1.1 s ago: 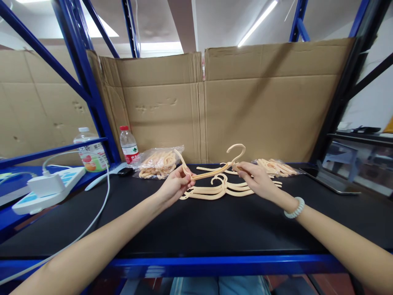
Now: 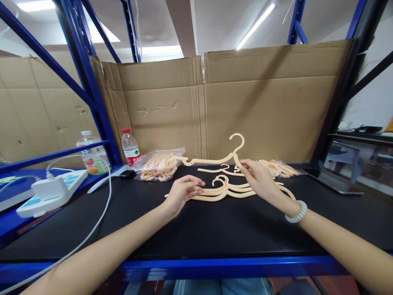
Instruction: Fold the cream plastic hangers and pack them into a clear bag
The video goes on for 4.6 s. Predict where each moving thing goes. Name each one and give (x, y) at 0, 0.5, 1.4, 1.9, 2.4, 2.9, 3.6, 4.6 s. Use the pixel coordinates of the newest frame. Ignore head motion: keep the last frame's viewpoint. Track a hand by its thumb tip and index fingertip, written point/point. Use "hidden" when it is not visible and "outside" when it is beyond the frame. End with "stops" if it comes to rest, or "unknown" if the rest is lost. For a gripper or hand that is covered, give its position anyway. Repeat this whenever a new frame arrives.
cream folding hanger: (233, 156) (223, 191) (226, 195) stops
cream folding hanger: (222, 170) (222, 170) (222, 170) (222, 170) (222, 170) (222, 170) (222, 156) (231, 165)
cream hanger end piece: (237, 168) (237, 168) (237, 168) (229, 166) (220, 163) (186, 175) (175, 159) (183, 163)
left hand: (199, 183)/(200, 184) (212, 213)/(223, 214) (204, 207)/(219, 214) (211, 210)/(220, 215) (215, 198)/(217, 190) (203, 179)/(199, 181) (190, 170)/(186, 172) (193, 174)/(190, 175)
right hand: (241, 167)/(237, 166) (234, 194)/(235, 200) (248, 168)/(245, 171) (235, 170)/(231, 171) (229, 162)/(228, 160) (223, 161)/(221, 163) (232, 163)/(229, 160) (239, 173)/(234, 169)

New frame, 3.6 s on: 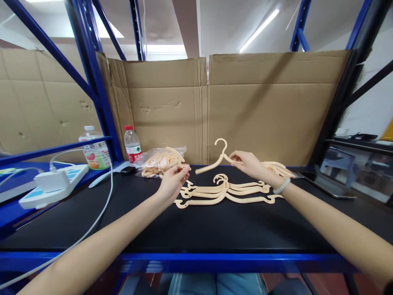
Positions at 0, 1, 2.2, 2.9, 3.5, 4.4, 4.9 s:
cream folding hanger: (223, 156) (233, 165) stops
cream hanger end piece: (178, 157) (186, 161) (188, 163) (190, 162) (190, 161) (190, 163) (186, 163)
left hand: (192, 167)/(187, 170) (194, 172)/(192, 172) (196, 174)/(193, 176) (197, 176)/(193, 176) (196, 173)/(192, 175) (196, 176)/(193, 177) (199, 175)/(192, 176)
right hand: (232, 163)/(230, 160) (239, 172)/(234, 169) stops

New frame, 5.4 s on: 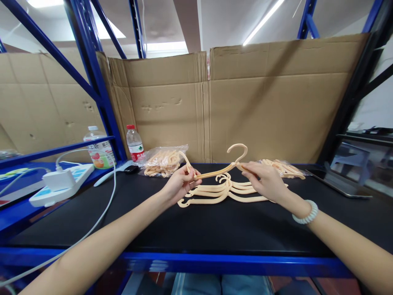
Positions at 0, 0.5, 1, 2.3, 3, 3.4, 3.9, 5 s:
cream folding hanger: (234, 165) (234, 164) (234, 164) (237, 172) (239, 171) (240, 175) (239, 179) (251, 161)
cream hanger end piece: (187, 161) (187, 162) (187, 162) (189, 163) (191, 163) (193, 161) (197, 164) (190, 173)
left hand: (198, 174)/(192, 174) (199, 174)/(193, 174) (199, 177)/(192, 175) (203, 177)/(195, 177) (203, 175)/(198, 176) (203, 178)/(201, 180) (205, 180)/(201, 182) (215, 191)/(206, 193)
right hand: (245, 171)/(236, 166) (245, 170)/(236, 165) (245, 171)/(237, 166) (241, 173)/(237, 175) (241, 174)/(235, 170) (242, 174)/(239, 179) (243, 177)/(239, 184) (247, 163)/(249, 163)

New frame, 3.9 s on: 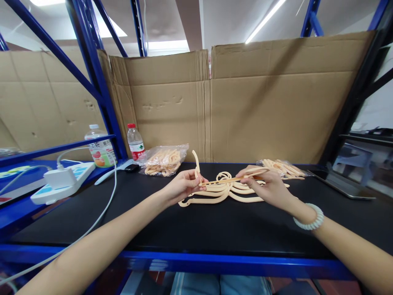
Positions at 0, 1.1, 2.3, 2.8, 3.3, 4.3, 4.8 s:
cream folding hanger: (229, 193) (229, 193) (229, 193) (227, 185) (223, 176) stops
cream folding hanger: (239, 179) (252, 161) (232, 199) (225, 191) (221, 182) (224, 180) (224, 180)
cream folding hanger: (230, 188) (230, 188) (230, 188) (228, 181) (224, 173) stops
cream folding hanger: (231, 185) (231, 185) (231, 185) (228, 178) (224, 171) stops
cream folding hanger: (232, 182) (232, 182) (232, 182) (229, 175) (225, 168) stops
cream hanger end piece: (197, 163) (190, 172) hidden hidden hidden hidden hidden
left hand: (205, 180)/(202, 181) (215, 190)/(207, 192) (222, 226)/(228, 220) (223, 214)/(219, 189) unknown
right hand: (244, 177)/(240, 183) (248, 163)/(251, 163) (231, 206)/(234, 182) (225, 193)/(229, 176) (220, 182)/(225, 170) (245, 173)/(241, 167) (262, 178)/(259, 180)

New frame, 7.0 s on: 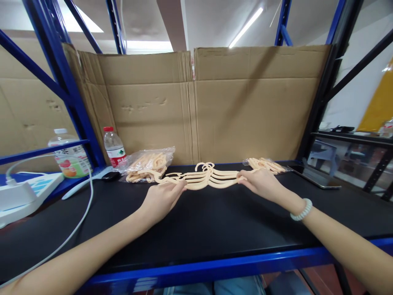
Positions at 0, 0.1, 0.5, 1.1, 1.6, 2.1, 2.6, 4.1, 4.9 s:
cream folding hanger: (208, 182) (207, 184) (202, 186) (203, 192) (202, 201) (199, 194) (206, 181) (209, 202) (211, 207)
left hand: (184, 188)/(185, 185) (184, 189)/(186, 184) (183, 184)/(181, 183) (182, 185)/(166, 161) (182, 187)/(163, 160) (180, 185)/(162, 157) (182, 183)/(176, 167) (209, 189)/(208, 185) (211, 206)/(214, 193)
right hand: (241, 178)/(239, 177) (239, 182)/(238, 181) (235, 188)/(236, 188) (238, 181)/(233, 183) (235, 189)/(231, 185) (232, 188)/(225, 184) (235, 181)/(232, 176) (208, 191)/(207, 197) (220, 192)/(217, 196)

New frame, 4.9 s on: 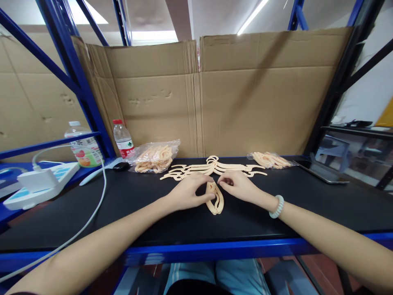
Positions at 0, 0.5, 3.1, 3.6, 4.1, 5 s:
cream folding hanger: (214, 170) (214, 170) (214, 170) (214, 170) (214, 170) (223, 149)
left hand: (214, 196)/(217, 183) (217, 216)/(224, 192) unknown

